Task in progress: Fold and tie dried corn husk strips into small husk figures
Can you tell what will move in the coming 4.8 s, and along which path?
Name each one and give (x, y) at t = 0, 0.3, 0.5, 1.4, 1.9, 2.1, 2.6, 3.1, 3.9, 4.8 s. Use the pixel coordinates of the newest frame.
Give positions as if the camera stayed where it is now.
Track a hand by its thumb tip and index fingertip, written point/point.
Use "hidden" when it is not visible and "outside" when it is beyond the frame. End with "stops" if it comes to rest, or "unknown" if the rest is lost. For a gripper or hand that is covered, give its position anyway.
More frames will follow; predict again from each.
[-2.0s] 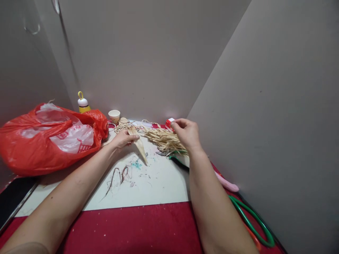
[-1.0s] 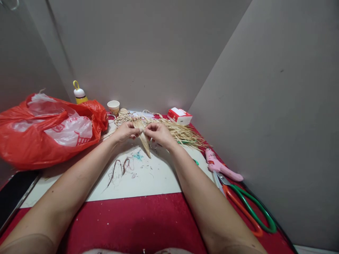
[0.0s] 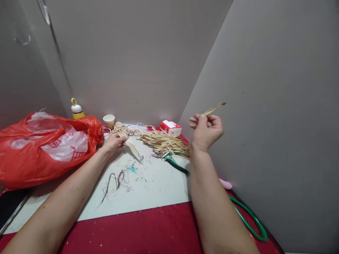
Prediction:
pointed dried corn husk: (131, 147) (134, 148) (137, 148) (136, 148) (136, 150) (137, 150) (138, 148) (146, 136) hidden (139, 151)
left hand: (131, 137)/(125, 139) (134, 142)/(129, 141) (136, 145)/(132, 144) (136, 143)/(133, 144) (138, 145)/(133, 146) (137, 145)/(133, 146) (138, 144)/(136, 144) (131, 134)/(128, 133) (121, 132)/(118, 131) (138, 145)/(136, 134)
right hand: (198, 115)/(197, 114) (166, 132)/(167, 132) (147, 135)/(147, 137) (137, 143)/(139, 143) (138, 144)/(140, 145) (138, 144)/(140, 145) (140, 145)/(142, 145) (147, 132)/(149, 132) (187, 116)/(192, 107) (137, 140)/(137, 143)

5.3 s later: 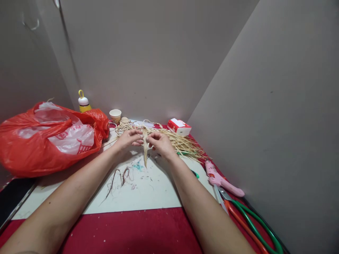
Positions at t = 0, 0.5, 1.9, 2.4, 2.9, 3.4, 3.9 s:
left hand: (144, 138)/(142, 135) (145, 141)/(141, 142) (141, 135)/(139, 134) (143, 138)/(142, 134) (144, 138)/(141, 139) (145, 142)/(143, 142) (145, 141)/(142, 142)
right hand: (146, 139)/(148, 140) (144, 141)/(147, 142) (157, 134)/(156, 134) (145, 139)/(148, 141) stops

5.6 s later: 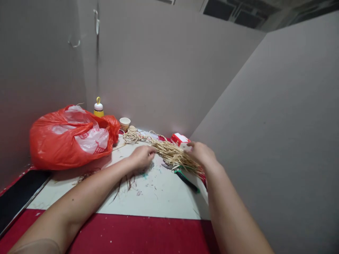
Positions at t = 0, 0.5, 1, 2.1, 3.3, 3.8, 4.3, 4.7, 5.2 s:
narrow corn husk strip: (119, 147) (129, 141) (139, 134) (140, 126) (171, 92) (168, 102) (165, 112) (159, 141) (162, 148)
brown corn silk strands: (124, 184) (124, 184) (124, 184) (124, 184) hidden (106, 187) (95, 194) (102, 193) (102, 193)
right hand: (184, 147)/(182, 148) (119, 151)/(115, 150) (142, 142)/(142, 143) (132, 180)/(140, 167) (90, 186)/(87, 171) (116, 192)/(114, 175) (110, 186)/(108, 185) (162, 148)/(163, 146) (162, 150)/(161, 152)

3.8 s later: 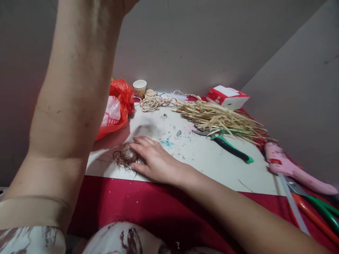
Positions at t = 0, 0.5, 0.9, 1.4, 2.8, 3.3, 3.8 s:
narrow corn husk strip: (208, 0) (199, 31) (188, 97) (194, 107) (252, 89) hidden hidden
brown corn silk strands: (125, 157) (114, 165) (121, 164) stops
right hand: (134, 163)/(130, 146) (126, 157)/(125, 156) (191, 106)/(192, 105) (190, 110)/(189, 114) (265, 97)/(260, 96) (286, 105)/(280, 99) (176, 121)/(173, 118)

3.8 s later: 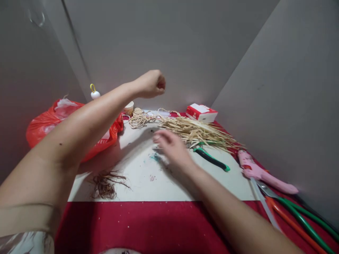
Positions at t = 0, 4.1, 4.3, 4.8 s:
long wide corn husk: hidden hidden (70, 70) (19, 10)
short curled corn husk: hidden hidden (35, 68) outside
translucent white plastic bag: (64, 113) (64, 113) (64, 113) (46, 102)
red plastic bag: (66, 131) (66, 131) (73, 135) (72, 139)
right hand: (157, 139)/(155, 136) (111, 178)/(115, 181) stops

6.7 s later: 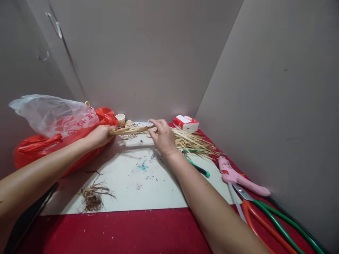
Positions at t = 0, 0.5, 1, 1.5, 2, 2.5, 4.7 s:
long wide corn husk: (131, 131) (133, 131) (128, 138) (129, 148) (132, 150) (126, 152) (141, 157)
left hand: (115, 135)/(116, 136) (119, 136)/(123, 136) (126, 136)/(126, 138) (126, 144)/(130, 144) (118, 151)/(121, 152) unknown
right hand: (150, 129)/(148, 123) (147, 127)/(146, 128) (118, 144)/(115, 147) (121, 164)/(121, 167) (136, 152)/(135, 149) (130, 155)/(127, 151) (166, 127)/(165, 121)

